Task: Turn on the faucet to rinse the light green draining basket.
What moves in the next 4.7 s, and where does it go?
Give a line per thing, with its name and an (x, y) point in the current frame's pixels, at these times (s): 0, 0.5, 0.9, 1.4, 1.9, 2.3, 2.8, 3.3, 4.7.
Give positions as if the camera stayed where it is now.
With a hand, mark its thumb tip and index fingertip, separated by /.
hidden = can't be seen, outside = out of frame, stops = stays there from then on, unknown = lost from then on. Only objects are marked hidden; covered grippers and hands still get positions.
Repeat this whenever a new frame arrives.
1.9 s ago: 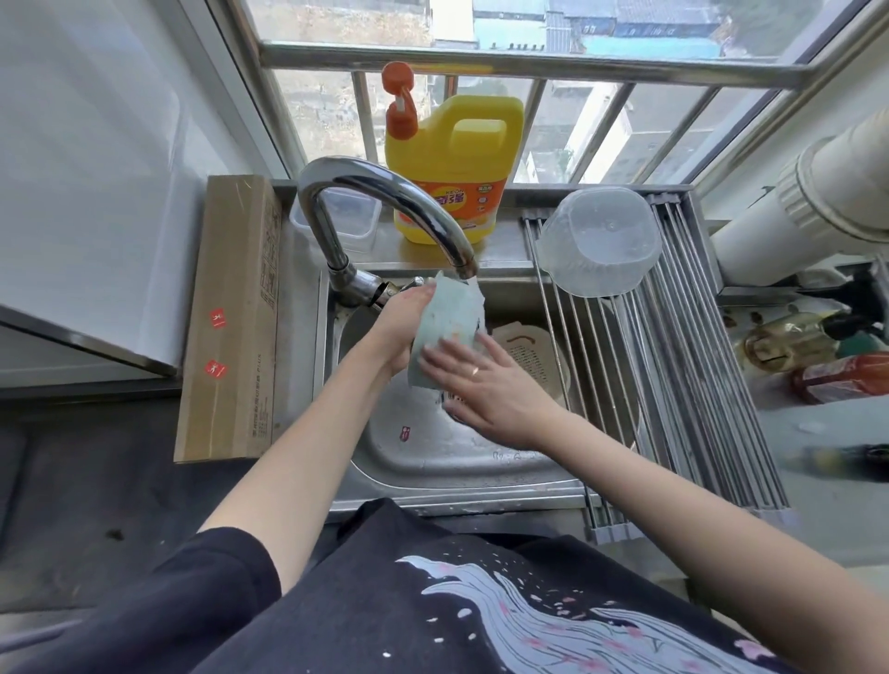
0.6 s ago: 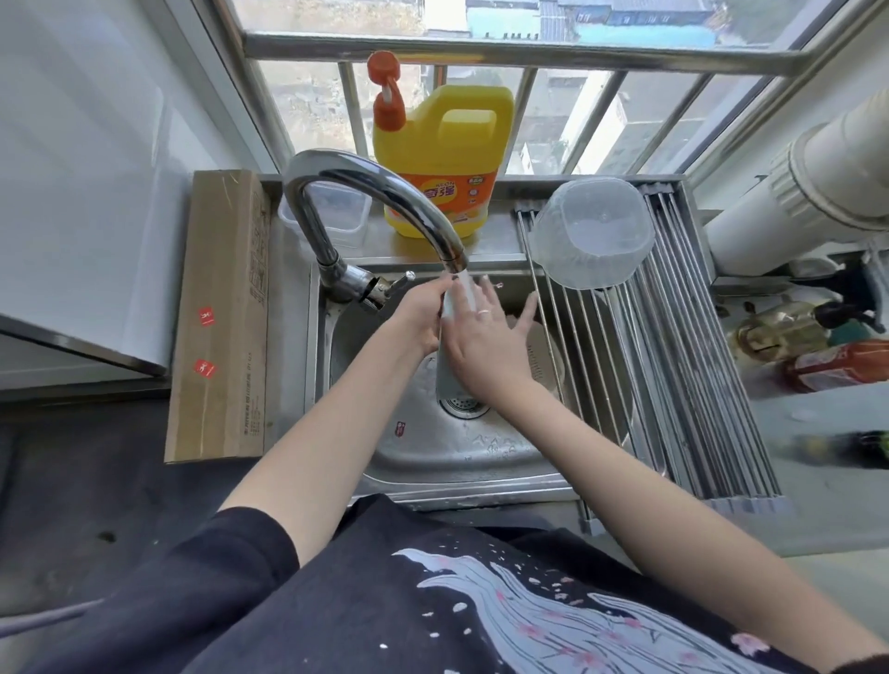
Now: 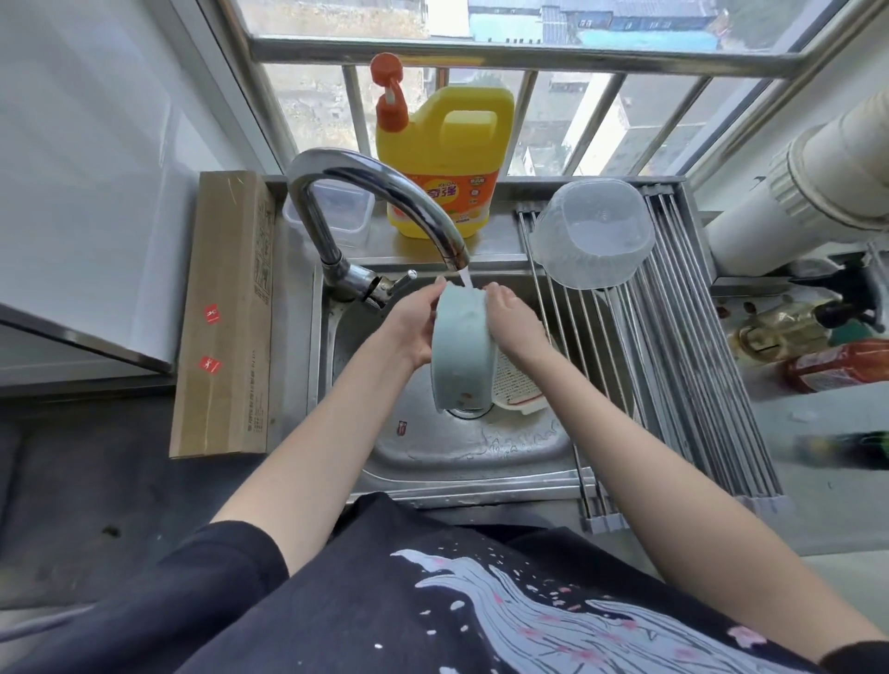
light green draining basket: (463, 349) (468, 341) (456, 332) (446, 342) (458, 372) (463, 369) (459, 369) (444, 355) (461, 339)
left hand: (438, 281)/(471, 298) (432, 285)/(455, 303) (455, 287)/(462, 300) (423, 300)/(442, 335) (456, 309)/(451, 348) (457, 317)/(447, 357) (446, 302)/(414, 339) (451, 278)/(453, 312) (436, 305)/(456, 340)
right hand: (490, 292)/(487, 290) (473, 290)/(468, 271) (493, 302)/(485, 292) (477, 299)/(478, 292) (471, 291)/(466, 291) (461, 308)/(460, 314) (463, 281)/(463, 311) (444, 318)/(464, 296) (464, 348)/(509, 315)

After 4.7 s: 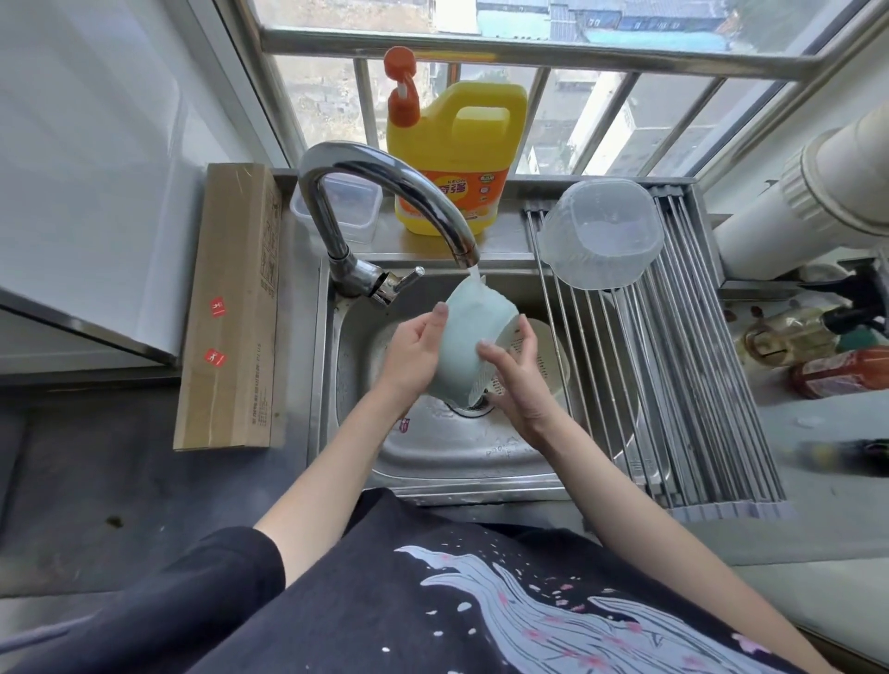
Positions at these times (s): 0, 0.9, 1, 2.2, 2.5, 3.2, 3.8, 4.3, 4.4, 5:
light green draining basket: (468, 338) (441, 361) (440, 356) (451, 325) (438, 329) (440, 336) (445, 331) (451, 327) (451, 321) (484, 335)
left hand: (444, 303)/(463, 338) (437, 353)/(463, 320) (446, 314)/(461, 328) (420, 268)/(417, 320) (405, 279)/(405, 324) (400, 277)/(399, 339) (397, 287)/(407, 337) (412, 270)/(417, 330) (397, 278)/(413, 329) (456, 300)/(490, 335)
right hand: (471, 347)/(516, 314) (444, 340)/(453, 307) (435, 354)/(451, 305) (483, 274)/(483, 263) (457, 288)/(471, 249) (478, 281)/(474, 283) (430, 348)/(433, 308) (463, 309)/(495, 280) (437, 350)/(449, 304) (449, 364)/(532, 321)

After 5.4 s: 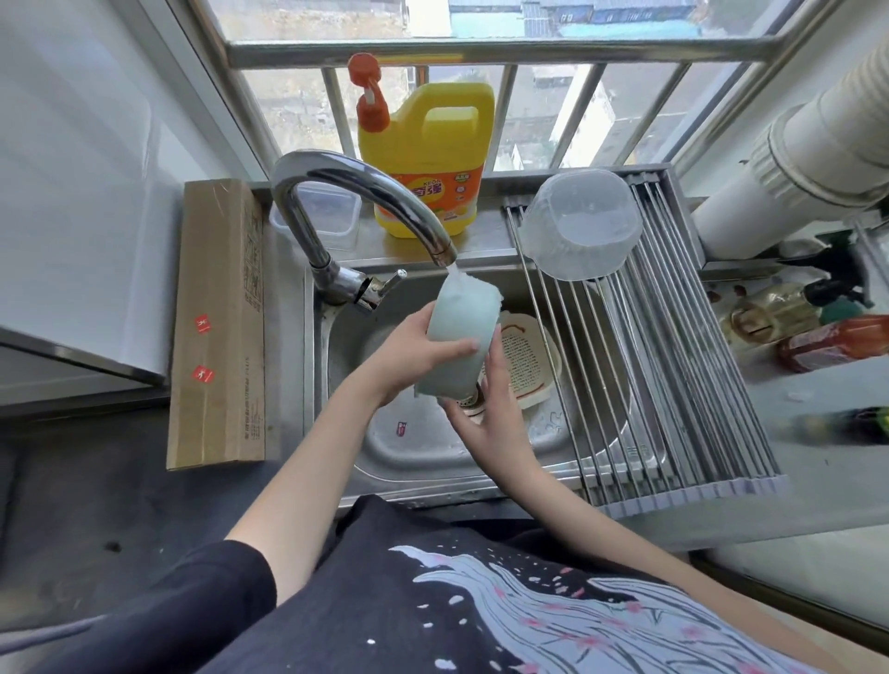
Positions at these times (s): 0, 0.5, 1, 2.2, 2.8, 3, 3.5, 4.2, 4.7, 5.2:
light green draining basket: (460, 333) (444, 354) (448, 356) (438, 328) (417, 318) (429, 314) (462, 280) (463, 263) (466, 318) (449, 315)
left hand: (478, 344)/(473, 311) (470, 380)/(465, 357) (471, 358)/(465, 336) (409, 315)/(420, 326) (352, 292)/(411, 315) (354, 312)/(411, 318) (401, 251)/(443, 250) (407, 258)/(452, 261) (410, 284)/(446, 295) (424, 349)/(440, 333)
right hand: (442, 397)/(495, 326) (463, 301)/(457, 282) (458, 302)/(448, 285) (469, 273)/(477, 257) (479, 287)/(461, 273) (490, 286)/(465, 282) (512, 286)/(507, 297) (474, 320)/(527, 253) (536, 280)/(493, 295) (431, 381)/(453, 376)

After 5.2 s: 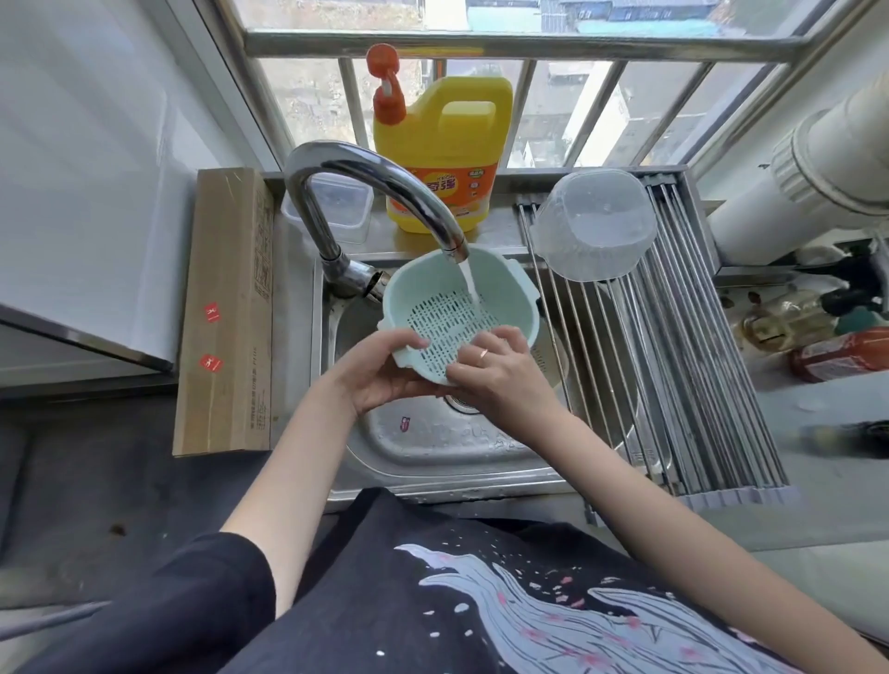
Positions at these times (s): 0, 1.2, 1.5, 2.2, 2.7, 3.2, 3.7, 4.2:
light green draining basket: (458, 313) (473, 319) (476, 316) (481, 304) (477, 359) (462, 370) (512, 385) (561, 386)
left hand: (432, 346)/(449, 330) (413, 311)/(445, 328) (428, 294)/(452, 291) (429, 320)/(492, 323) (403, 307)/(432, 339) (414, 385)/(416, 325) (439, 440)/(457, 364) (439, 424)/(459, 365)
right hand: (438, 378)/(460, 373) (546, 331)/(500, 317) (497, 345)/(485, 331) (543, 309)/(516, 310) (491, 405)/(484, 404) (554, 353)/(533, 378) (570, 379)/(559, 375) (635, 363)/(625, 366)

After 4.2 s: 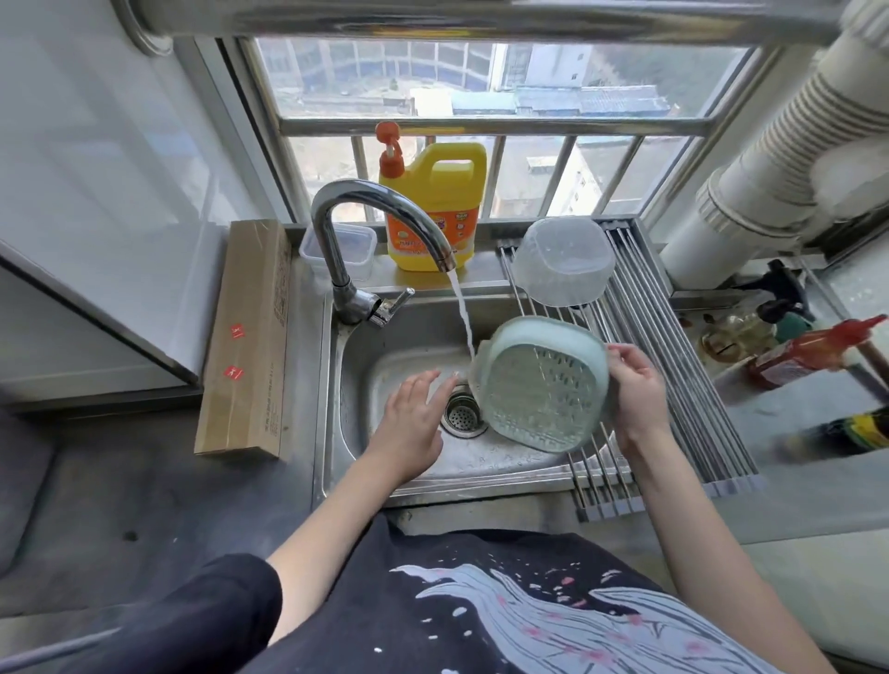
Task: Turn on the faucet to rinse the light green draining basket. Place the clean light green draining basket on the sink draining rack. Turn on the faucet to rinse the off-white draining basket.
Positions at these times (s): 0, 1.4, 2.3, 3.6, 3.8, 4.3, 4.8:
light green draining basket: (542, 384) (584, 331) stops
off-white draining basket: (503, 382) (503, 382) (506, 382) (436, 343) (443, 341) (449, 335) (444, 342)
left hand: (436, 423)/(452, 369) (570, 328)/(545, 321) (425, 422)/(427, 424) (418, 378)/(429, 383) (428, 369)/(431, 382) (428, 365)/(432, 384) (419, 369)/(424, 387)
right hand: (601, 357)/(592, 357) (616, 303)/(631, 295) (493, 434)/(504, 416) (487, 366)/(469, 325) (474, 372)/(461, 326) (451, 398)/(433, 350) (471, 391)/(447, 343)

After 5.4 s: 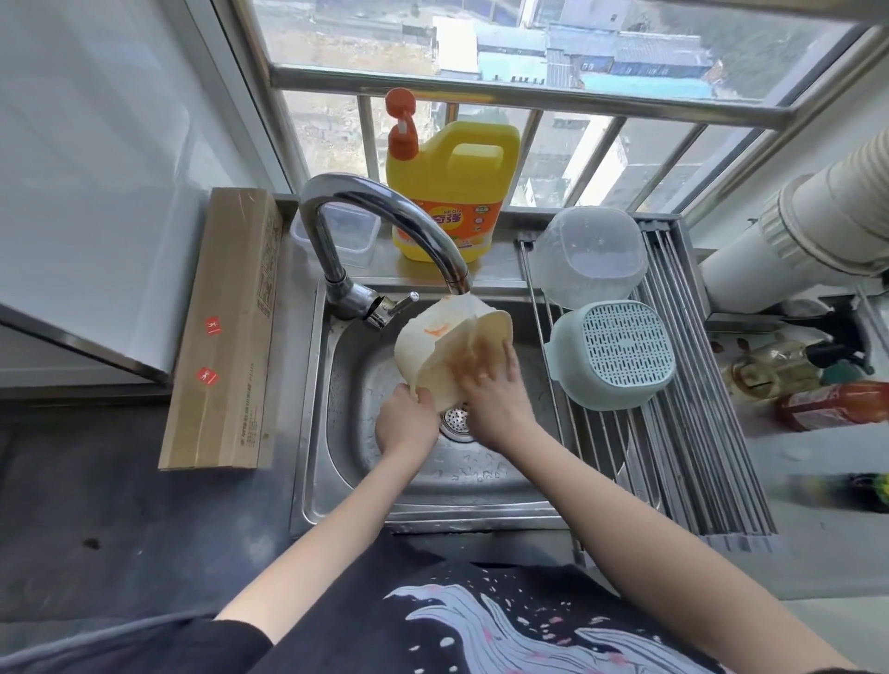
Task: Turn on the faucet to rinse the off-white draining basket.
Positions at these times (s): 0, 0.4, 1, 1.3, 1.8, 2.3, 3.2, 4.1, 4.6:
off-white draining basket: (453, 349) (465, 351) (454, 348) (455, 358) (454, 348) (458, 363) (489, 335) (504, 346) (494, 342)
left hand: (423, 383)/(420, 394) (431, 385)/(430, 401) (427, 391)/(436, 404) (429, 409)/(442, 413) (456, 402)/(463, 410) (417, 353)/(395, 384) (461, 368)/(462, 382) (448, 368)/(459, 382) (444, 366)/(451, 382)
right hand: (474, 400)/(454, 347) (465, 418)/(457, 361) (451, 424)/(429, 383) (473, 419)/(475, 366) (475, 411)/(462, 405) (504, 405)/(491, 413) (507, 404)/(502, 381) (489, 410)/(462, 357) (491, 411)/(479, 361)

